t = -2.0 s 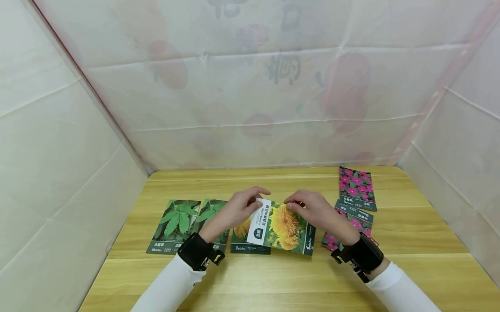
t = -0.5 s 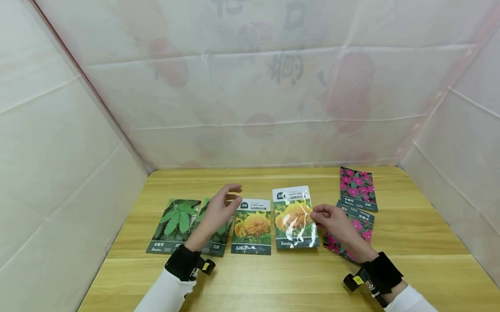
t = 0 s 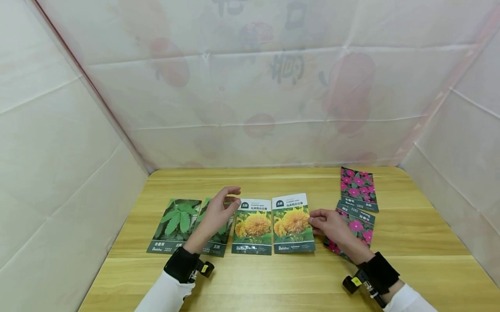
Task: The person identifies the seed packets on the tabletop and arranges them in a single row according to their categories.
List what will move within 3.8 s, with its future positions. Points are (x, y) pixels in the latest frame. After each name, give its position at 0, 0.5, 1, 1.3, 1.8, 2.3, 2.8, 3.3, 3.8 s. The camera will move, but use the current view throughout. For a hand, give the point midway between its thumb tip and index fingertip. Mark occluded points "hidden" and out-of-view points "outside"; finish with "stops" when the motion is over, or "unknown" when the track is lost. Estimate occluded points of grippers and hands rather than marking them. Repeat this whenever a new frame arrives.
left hand: (237, 195) (237, 197) (254, 213) (270, 239) (271, 244) (264, 229) (251, 219) (249, 218) (249, 215)
right hand: (307, 220) (307, 224) (306, 225) (298, 234) (299, 234) (346, 212) (364, 220) (365, 223) (368, 210)

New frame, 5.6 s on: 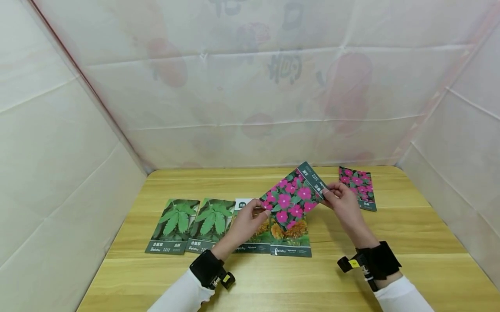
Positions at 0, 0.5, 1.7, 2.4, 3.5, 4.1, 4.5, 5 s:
pink flower seed packet: (293, 198) (287, 195) (283, 220) (285, 227) (333, 219) (330, 225) stops
left hand: (265, 214) (258, 205) (261, 196) (264, 198) (232, 195) (228, 199) stops
right hand: (324, 189) (318, 196) (298, 209) (294, 214) (348, 213) (346, 219) (355, 220) (374, 203)

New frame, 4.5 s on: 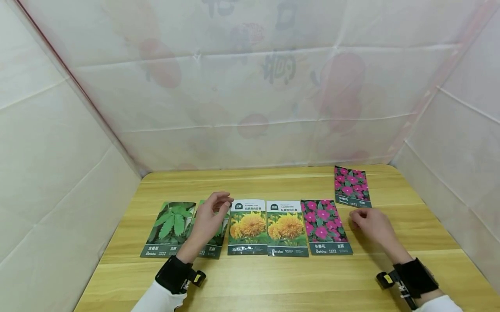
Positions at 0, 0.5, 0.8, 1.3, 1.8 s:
left hand: (223, 201) (221, 201) (221, 203) (216, 203) (210, 203)
right hand: (351, 218) (370, 201) (365, 199) (366, 195) (363, 195)

